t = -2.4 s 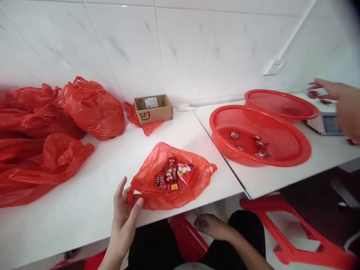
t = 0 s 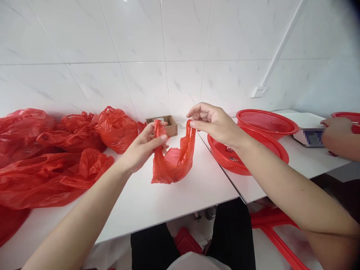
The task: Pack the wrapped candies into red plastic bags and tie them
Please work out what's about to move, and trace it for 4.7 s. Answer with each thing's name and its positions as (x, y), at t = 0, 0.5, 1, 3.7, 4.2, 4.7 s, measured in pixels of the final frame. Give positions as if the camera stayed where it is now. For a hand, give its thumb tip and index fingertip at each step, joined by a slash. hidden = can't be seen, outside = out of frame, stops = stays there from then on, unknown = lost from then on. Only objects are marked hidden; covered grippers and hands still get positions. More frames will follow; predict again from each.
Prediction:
red plastic bag: (173, 161) (170, 176) (176, 177) (101, 199) outside hidden
left hand: (167, 137)/(168, 126) (175, 142)/(175, 155) (176, 163)/(182, 167) (86, 203)/(84, 198) unknown
right hand: (189, 125)/(187, 119) (179, 151)/(175, 145) (180, 148)/(172, 146) (204, 174)/(206, 160) (191, 186)/(192, 182) (190, 185)/(191, 182)

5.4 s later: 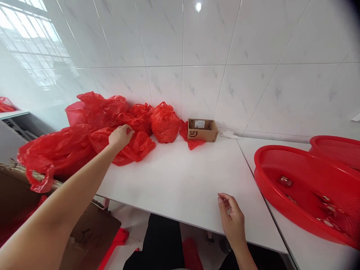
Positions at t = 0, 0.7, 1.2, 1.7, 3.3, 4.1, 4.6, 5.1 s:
red plastic bag: (137, 144) (188, 144) (222, 186) (210, 179) (223, 230) (222, 206) (218, 201) (219, 201)
handful of wrapped candies: (285, 181) (285, 181) (285, 181) (285, 181) (278, 195) (219, 204) (216, 202) (216, 202)
handful of wrapped candies: (329, 212) (329, 212) (329, 212) (329, 212) (329, 212) (329, 212) (329, 212) (324, 244)
left hand: (135, 138)/(132, 134) (182, 139)/(180, 143) (194, 165)/(191, 167) (211, 193)/(213, 188) (192, 197)/(195, 186) (200, 191)/(199, 174) (196, 191)/(195, 174) (193, 193)/(195, 178)

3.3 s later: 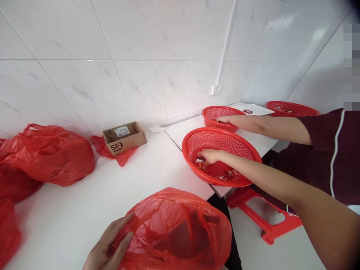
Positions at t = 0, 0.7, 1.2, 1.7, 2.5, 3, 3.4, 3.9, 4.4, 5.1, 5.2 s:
red plastic bag: (174, 231) (166, 211) (162, 209) (161, 209) (170, 206) (161, 210) (161, 213) (165, 210) (165, 210) (163, 212) (164, 214)
handful of wrapped candies: (200, 161) (167, 206) stops
handful of wrapped candies: (229, 175) (229, 175) (229, 175) (224, 174) (181, 173) (162, 183) (161, 187) (153, 212) (153, 212) hidden hidden
red wrapped candy: hidden hidden hidden hidden hidden (199, 175) (199, 175) (207, 173) (212, 172) (155, 215) (155, 215)
left hand: (133, 234)/(135, 214) (139, 219)/(133, 198) (135, 223)/(128, 202) (131, 229)/(128, 208) (136, 224)/(134, 204) (132, 219)/(129, 200) (130, 223)/(127, 204) (129, 224)/(126, 206) (131, 225)/(127, 208) (129, 226)/(117, 214) (127, 224)/(115, 214)
right hand: (203, 171)/(198, 162) (167, 204)/(168, 192) (174, 183)/(162, 180) (229, 179)/(222, 166) (178, 173)/(179, 165) (156, 188)/(161, 181) (154, 195)/(159, 187) (175, 182)/(167, 170) (208, 174)/(209, 174) (184, 182)/(180, 180) (195, 175)/(192, 174)

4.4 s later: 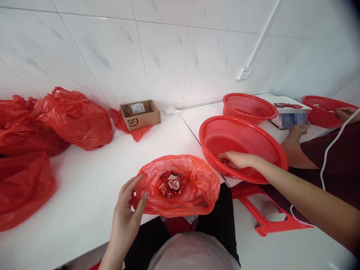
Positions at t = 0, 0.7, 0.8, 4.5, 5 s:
red wrapped candy: (224, 161) (165, 188) stops
left hand: (146, 193)/(142, 177) (144, 193)/(133, 181) (142, 191)/(131, 180) (155, 187)/(151, 179) (140, 193)/(141, 191)
right hand: (222, 162)/(223, 162) (203, 164)/(198, 162) (215, 159)/(210, 158) unknown

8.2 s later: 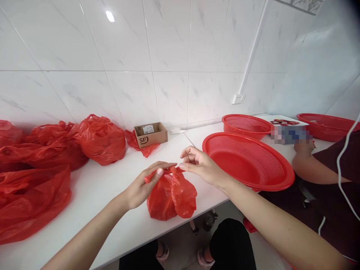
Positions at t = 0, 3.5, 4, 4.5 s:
large open red plastic bag: (33, 202) outside hidden hidden
left hand: (161, 167)/(172, 165) (32, 198)/(18, 194) unknown
right hand: (180, 166)/(183, 160) (197, 194)/(191, 192) (221, 173)/(214, 167) (190, 169)/(186, 162)

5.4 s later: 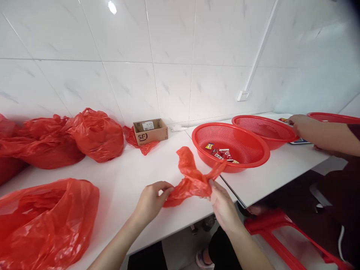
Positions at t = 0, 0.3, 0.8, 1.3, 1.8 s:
red plastic bag: (192, 181) (195, 193) (189, 189) (178, 179) (173, 186)
left hand: (173, 189)/(173, 192) (177, 202)/(174, 188) (161, 191)/(160, 202) (179, 198)/(176, 181) (175, 184)/(171, 194)
right hand: (212, 179)/(202, 179) (217, 181)/(209, 179) (221, 180)/(221, 180) (196, 181)/(204, 160) (178, 189)/(187, 166)

